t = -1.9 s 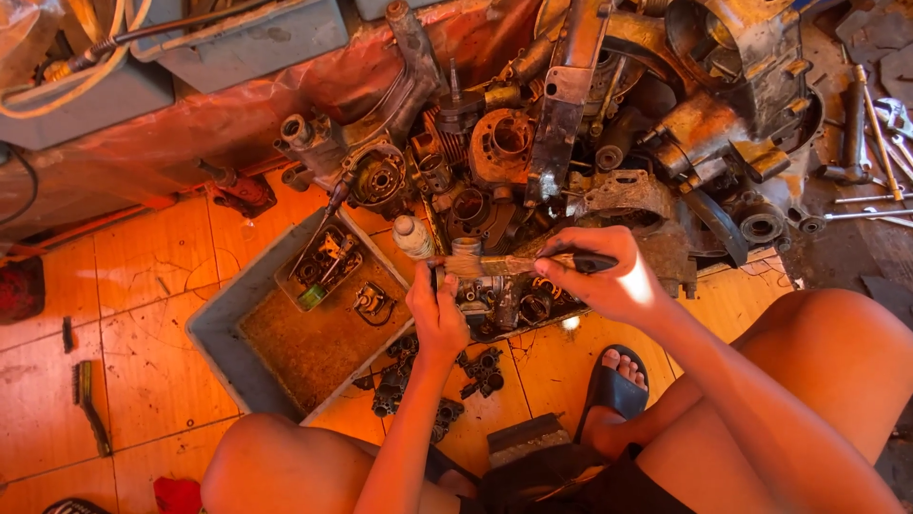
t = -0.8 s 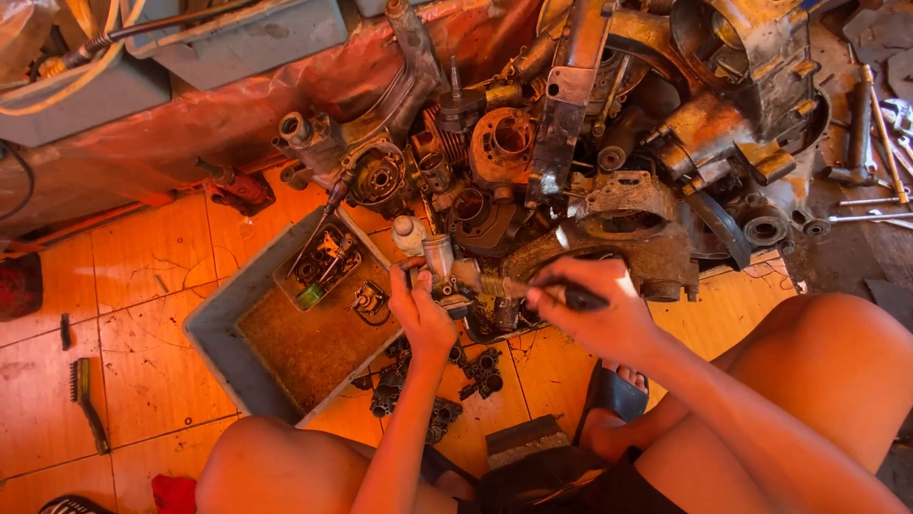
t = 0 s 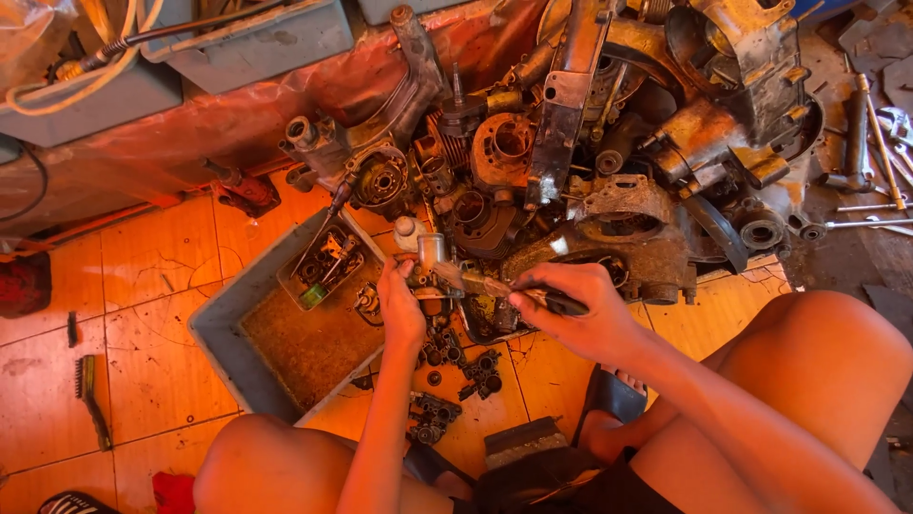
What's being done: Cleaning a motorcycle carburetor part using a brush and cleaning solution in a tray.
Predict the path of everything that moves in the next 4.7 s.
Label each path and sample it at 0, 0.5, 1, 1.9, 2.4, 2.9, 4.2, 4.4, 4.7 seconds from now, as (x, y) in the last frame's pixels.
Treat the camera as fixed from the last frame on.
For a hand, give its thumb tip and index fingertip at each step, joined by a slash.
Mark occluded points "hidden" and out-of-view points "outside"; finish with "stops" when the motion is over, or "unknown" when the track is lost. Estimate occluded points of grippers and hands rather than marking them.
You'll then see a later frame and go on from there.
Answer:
metal carburetor body: (434, 273) (484, 268) (486, 254) (472, 278) (467, 273) (463, 273) (460, 277) stops
paintbrush with black-tipped handle: (508, 290) (592, 252) (587, 205) (543, 268) (541, 290) (536, 271) (578, 270) (543, 275) (549, 276)
left hand: (403, 266)/(389, 261) (467, 260)/(468, 242) (469, 236)/(457, 249) (432, 254)/(460, 278) (425, 251)/(456, 277) (421, 255)/(455, 283) (427, 267)/(463, 284) stops
right hand: (512, 295)/(508, 297) (592, 256)/(599, 270) (612, 201)/(611, 201) (544, 278)/(544, 290) (543, 307)/(538, 304) (541, 277)/(535, 281) (582, 276)/(583, 281) (553, 285)/(551, 295) (558, 279)/(554, 288)

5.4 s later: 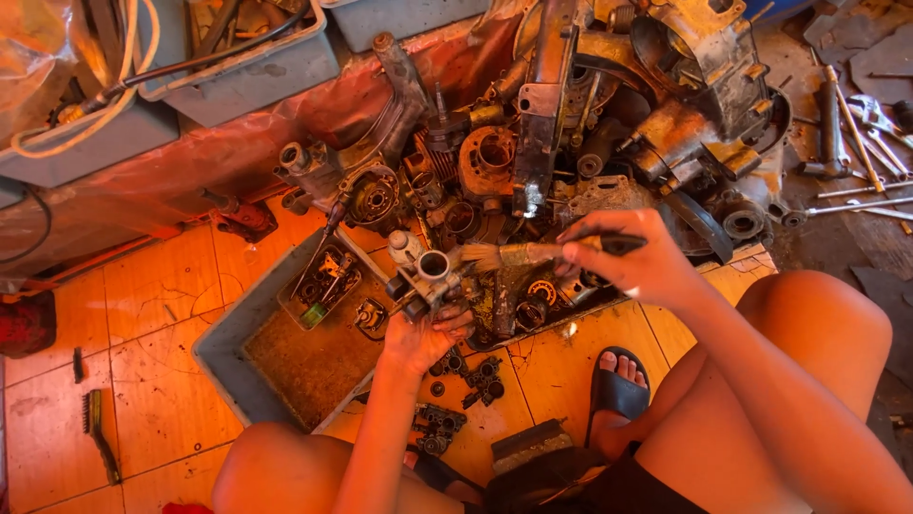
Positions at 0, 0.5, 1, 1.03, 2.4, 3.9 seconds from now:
metal carburetor body: (427, 280) (440, 314) (454, 341) (455, 342) (446, 346) (472, 296)
paintbrush with black-tipped handle: (549, 251) (576, 241) (549, 270) (552, 264) (577, 254) (558, 230)
left hand: (423, 291)/(437, 308) (421, 302)/(440, 296) (413, 319)/(426, 298) (418, 323)/(431, 302) (436, 311)/(454, 303) (424, 287)/(481, 288)
right hand: (563, 256)/(562, 261) (589, 230)/(587, 239) (558, 256)/(563, 269) (565, 248)/(570, 261) (593, 228)/(592, 235) (573, 227)/(574, 229)

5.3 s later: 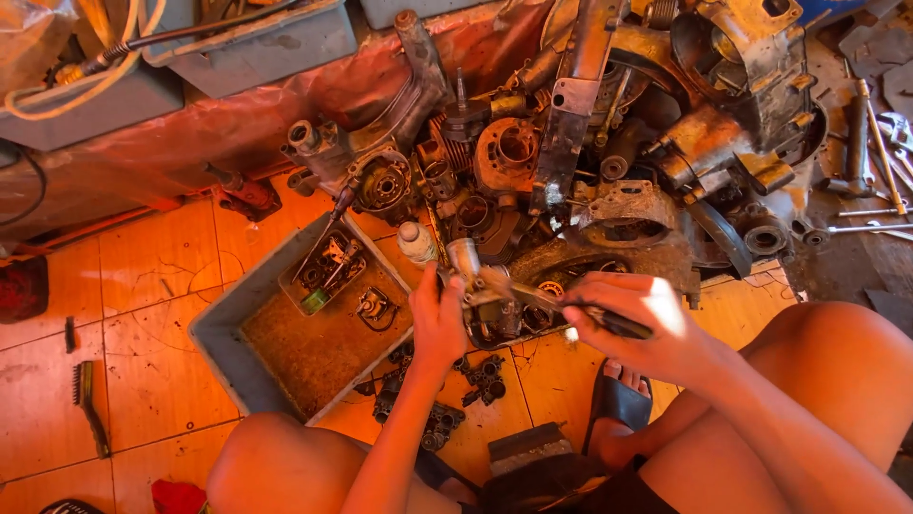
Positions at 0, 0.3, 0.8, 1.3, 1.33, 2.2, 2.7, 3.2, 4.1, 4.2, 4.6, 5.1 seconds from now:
metal carburetor body: (469, 277) (465, 276) (478, 295) (493, 287) (495, 287) (496, 294) (493, 295) (496, 300) (502, 311) (507, 315) (507, 316) (489, 322)
paintbrush with black-tipped handle: (559, 303) (555, 299) (589, 279) (601, 249) (595, 251) (568, 249) (583, 225) (564, 255) (554, 257) (561, 253) (580, 238) (549, 281)
left hand: (455, 277)/(438, 262) (454, 284)/(457, 289) (467, 305)/(462, 295) (504, 308)/(472, 290) (506, 307)/(472, 289) (509, 307)/(480, 284) (506, 316)/(476, 285) (513, 326)/(482, 292) (518, 329)/(490, 293) (521, 338)/(498, 298) (519, 336)/(494, 303) (503, 338)/(480, 311)
right hand: (568, 315)/(568, 315) (565, 302)/(555, 308) (603, 278)/(597, 290) (613, 253)/(613, 250) (606, 254)/(606, 253) (581, 230)/(578, 249) (600, 208)/(596, 225) (564, 237)/(570, 260) (557, 235)/(562, 258) (567, 233)/(573, 254) (594, 212)/(599, 227) (555, 261)/(556, 272)

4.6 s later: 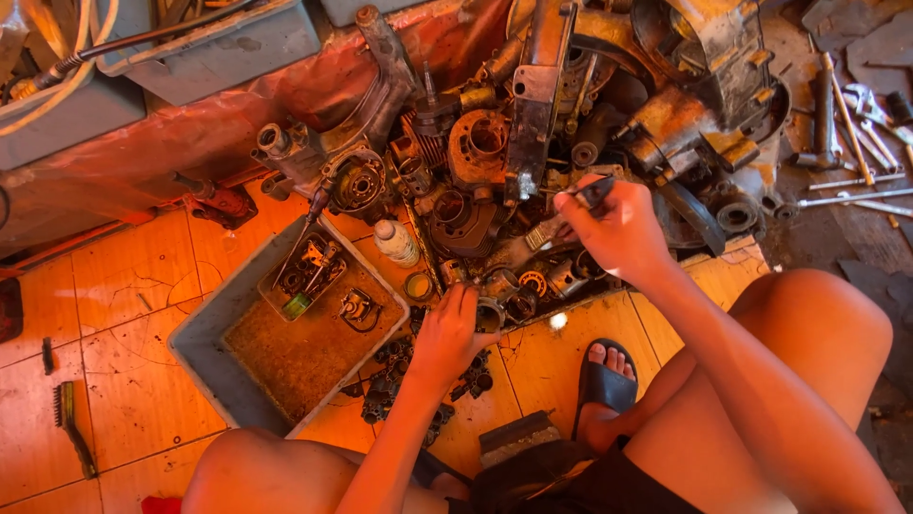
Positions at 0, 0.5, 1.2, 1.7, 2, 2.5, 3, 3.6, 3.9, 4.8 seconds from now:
metal carburetor body: (489, 310) (470, 316) (481, 333) (432, 298) (379, 279) (369, 272) (368, 271) (377, 272) (386, 274) (389, 269)
paintbrush with black-tipped handle: (552, 227) (521, 272) (536, 266) (552, 202) (453, 268) (441, 266) (447, 259) (454, 252) (462, 248) (472, 254)
left hand: (502, 329)/(475, 297) (484, 331)/(461, 306) (476, 332)/(468, 310) (424, 301)/(418, 284) (356, 278)/(368, 281) (354, 271)/(354, 272) (357, 269)/(361, 276) (365, 270)/(366, 277) (369, 275)/(371, 281) (373, 264)/(378, 270)
right hand: (563, 200)/(569, 215) (526, 252)/(529, 262) (541, 255)/(541, 256) (572, 176)/(565, 187) (456, 255)/(455, 259) (437, 269)/(428, 251) (387, 276)/(398, 282) (444, 250)/(448, 263) (446, 246)/(453, 264) (461, 246)/(466, 247)

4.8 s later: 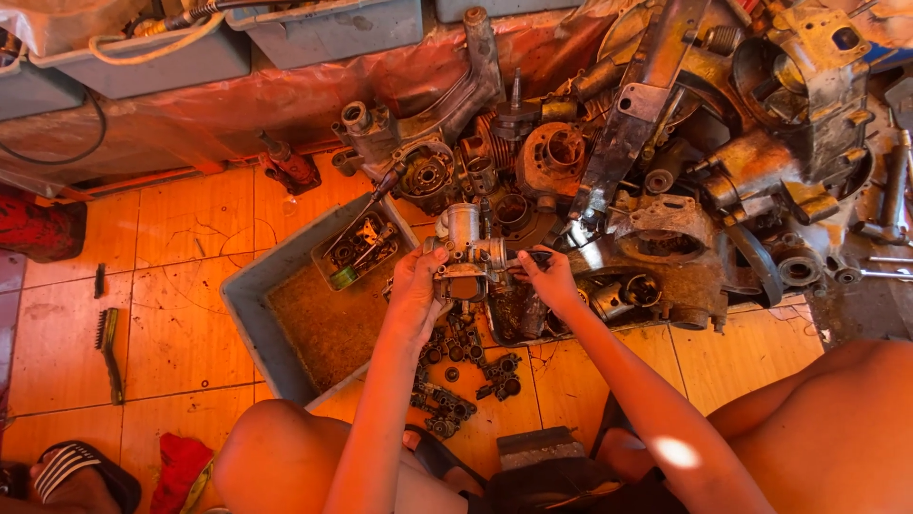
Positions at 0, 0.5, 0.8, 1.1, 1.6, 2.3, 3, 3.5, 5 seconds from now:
metal carburetor body: (465, 256) (484, 258) (530, 293) (542, 310) (536, 308) (520, 315) (513, 316) (548, 306) (525, 276)
paintbrush with black-tipped handle: (525, 261) (552, 252) (638, 238) (648, 240) (621, 264) (618, 260) (614, 261) (669, 245) (607, 279)
left hand: (451, 248)/(453, 256) (466, 238)/(470, 264) (522, 281)/(513, 279) (543, 310)/(535, 293) (544, 311)/(533, 291) (510, 295)/(514, 295) (498, 270)/(521, 290) (558, 313)/(548, 291) (549, 288)/(498, 260)
right hand: (517, 252)/(520, 254) (560, 240)/(561, 256) (669, 206)/(655, 223) (669, 224)/(660, 241) (637, 245)/(635, 265) (651, 238)/(636, 251) (660, 247)/(643, 251) (700, 214)/(690, 230) (631, 275)/(617, 279)

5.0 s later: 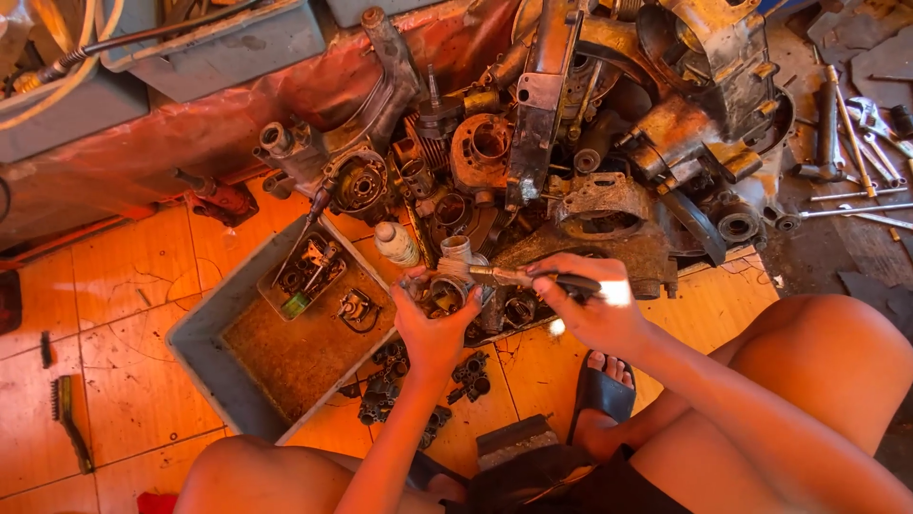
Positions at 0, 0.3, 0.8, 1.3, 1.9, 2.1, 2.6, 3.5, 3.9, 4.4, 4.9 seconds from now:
metal carburetor body: (452, 281) (456, 283) (475, 293) (477, 295) (479, 300) (483, 303) (489, 298) (473, 286) (471, 276) (475, 281) (484, 288)
paintbrush with black-tipped handle: (516, 278) (524, 272) (541, 289) (513, 299) (535, 315) (515, 317) (527, 307) (536, 285) (528, 284) (521, 312) (542, 282)
left hand: (478, 289)/(422, 269) (484, 292)/(429, 266) (491, 312)/(461, 283) (491, 314)/(474, 300) (487, 324)/(488, 325) (485, 325)/(486, 330) (500, 328)/(484, 312) (493, 293)/(461, 273) (480, 283)/(450, 263) (441, 277)/(450, 270) (450, 270)/(466, 269)
right hand: (537, 272)/(527, 277) (542, 267)/(532, 274) (550, 292)/(553, 289) (524, 317)/(518, 312) (546, 334)/(552, 308) (518, 335)/(515, 324) (531, 311)/(536, 312) (537, 292)/(540, 285) (533, 290)/(527, 293) (518, 313)/(517, 313) (541, 273)/(540, 284)

